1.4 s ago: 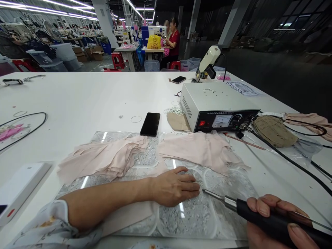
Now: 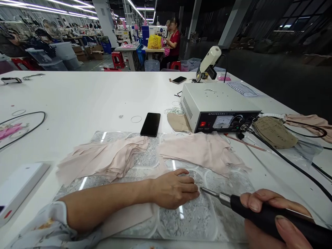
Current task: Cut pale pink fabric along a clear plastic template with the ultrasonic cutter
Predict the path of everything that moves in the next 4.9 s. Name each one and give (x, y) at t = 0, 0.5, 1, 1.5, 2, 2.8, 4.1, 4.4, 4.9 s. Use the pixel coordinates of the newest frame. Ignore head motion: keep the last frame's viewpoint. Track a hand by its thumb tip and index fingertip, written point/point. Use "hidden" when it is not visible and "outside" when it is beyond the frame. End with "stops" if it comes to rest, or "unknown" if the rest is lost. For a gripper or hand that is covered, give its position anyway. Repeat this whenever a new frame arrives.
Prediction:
black handheld ultrasonic cutter: (265, 219) (266, 215) (272, 225) (259, 222) (250, 218) (254, 226) (256, 225) (248, 227) (245, 225)
single pale pink fabric piece: (139, 213) (139, 213) (139, 214) (137, 216) (138, 216) (138, 216) (143, 205) stops
left hand: (192, 197)/(198, 195) (192, 197)/(198, 196) (188, 198)/(192, 197) (183, 201)/(187, 199) (183, 200)/(187, 199) (182, 201)/(186, 200) (177, 202)/(190, 196) (177, 202)/(190, 195) (177, 202)/(190, 198)
right hand: (276, 212)/(273, 208) (270, 209)/(268, 204) (274, 215)/(271, 210) (268, 214)/(267, 209) (253, 209)/(253, 205) (260, 218)/(258, 214) (270, 221)/(266, 213) (258, 221)/(257, 215) (254, 220)/(254, 214)

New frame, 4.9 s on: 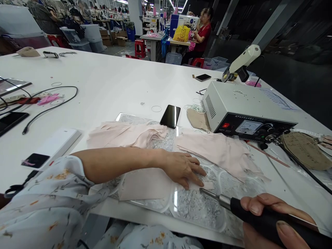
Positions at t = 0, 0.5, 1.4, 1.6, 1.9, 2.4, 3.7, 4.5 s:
black handheld ultrasonic cutter: (265, 221) (275, 222) (273, 219) (274, 218) (275, 220) (264, 217) (249, 212) (248, 213)
left hand: (189, 189)/(202, 189) (188, 190)/(201, 188) (185, 191)/(188, 192) stops
right hand: (277, 219)/(276, 214) (290, 221)/(293, 215) (291, 218)/(290, 210) (290, 215)/(289, 207) (294, 220)/(291, 210) (272, 213)/(268, 204) (256, 207)/(255, 202) (257, 209)/(256, 203)

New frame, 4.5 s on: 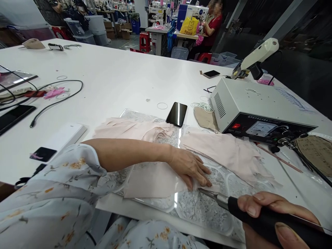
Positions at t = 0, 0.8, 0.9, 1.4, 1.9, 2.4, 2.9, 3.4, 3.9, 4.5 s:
black handheld ultrasonic cutter: (264, 221) (261, 221) (260, 221) (278, 226) (300, 234) (323, 243) (314, 227) (309, 227) (304, 229) (304, 230)
single pale pink fabric piece: (162, 180) (161, 180) (161, 180) (161, 187) (185, 171) (192, 178) (181, 188) (180, 185) stops
left hand: (191, 192)/(195, 191) (189, 191)/(193, 191) (189, 192)/(193, 190) (201, 188)/(206, 175) (192, 204)/(198, 194) (184, 198)/(197, 192) (188, 180)/(198, 181) (190, 175)/(195, 180) (194, 172)/(201, 175) (196, 176)/(200, 175)
right hand: (275, 218)/(273, 212) (261, 213)/(261, 208) (259, 212)/(259, 208) (287, 218)/(289, 212) unknown

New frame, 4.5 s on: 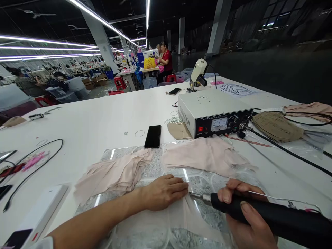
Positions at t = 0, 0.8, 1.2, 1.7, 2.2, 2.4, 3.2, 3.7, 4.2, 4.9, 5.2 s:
black handheld ultrasonic cutter: (261, 215) (249, 205) (248, 204) (246, 202) (253, 202) (259, 209) (267, 215) (269, 214) (282, 225) (283, 220) (278, 216)
left hand: (182, 196)/(187, 192) (181, 198)/(188, 192) (181, 197)/(189, 191) (181, 197)/(189, 191) (181, 196)/(189, 191) (181, 197)/(190, 192) (183, 199)/(192, 195) (184, 198)/(192, 194) (186, 201)/(191, 196) (187, 203)/(192, 196) (187, 203)/(192, 196)
right hand: (243, 197)/(240, 192) (235, 193)/(238, 188) (234, 191)/(237, 188) (231, 189)/(236, 187) (227, 187)/(231, 185) (239, 192)/(242, 189) (243, 197)/(244, 194) (235, 192)/(239, 192) (254, 206)/(251, 199) (250, 197)/(249, 193) (245, 195)/(245, 192)

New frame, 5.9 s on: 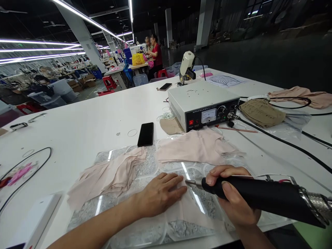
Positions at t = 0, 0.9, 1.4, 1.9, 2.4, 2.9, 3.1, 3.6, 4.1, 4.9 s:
black handheld ultrasonic cutter: (255, 193) (261, 202) (261, 198) (278, 210) (280, 215) (280, 215) (279, 216) (285, 221) outside outside
single pale pink fabric piece: (169, 212) (169, 212) (169, 212) (171, 216) (172, 220) (172, 222) (172, 222) (173, 223) (166, 207) (153, 198)
left hand: (181, 196)/(186, 189) (179, 196)/(186, 190) (179, 197)/(186, 190) (182, 200)/(188, 196) (186, 208)/(191, 201) (186, 214)/(192, 203) (187, 214)/(192, 202) (186, 213)/(192, 202) (182, 208)/(189, 200) (191, 229)/(195, 216)
right hand: (222, 179)/(224, 178) (235, 186)/(234, 183) (229, 184)/(231, 184) (250, 196)/(245, 192) (251, 200)/(246, 194) (250, 199)/(248, 194) (246, 198)/(243, 194) (237, 199)/(239, 198) (290, 243)/(286, 237) outside

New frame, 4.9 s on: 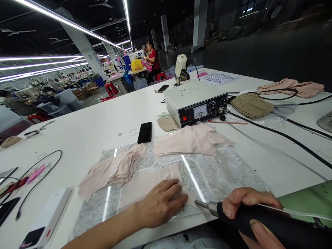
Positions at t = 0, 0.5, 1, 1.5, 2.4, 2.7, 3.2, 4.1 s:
black handheld ultrasonic cutter: (266, 224) (259, 224) (254, 223) (247, 209) (237, 192) (237, 192) (238, 190) (248, 202)
right hand: (251, 214)/(251, 207) (248, 216)/(249, 209) (243, 214)/(246, 206) (239, 201)/(239, 194) (218, 182)/(217, 177) (219, 181)/(218, 177) (214, 180)/(215, 178) (227, 188)/(227, 186)

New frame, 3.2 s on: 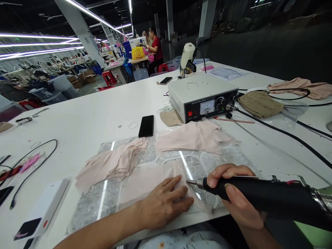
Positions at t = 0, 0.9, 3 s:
black handheld ultrasonic cutter: (256, 194) (268, 208) hidden
left hand: (185, 207)/(192, 200) (186, 207)/(193, 200) (194, 146)/(194, 148)
right hand: (227, 182)/(228, 180) (243, 192)/(243, 190) unknown

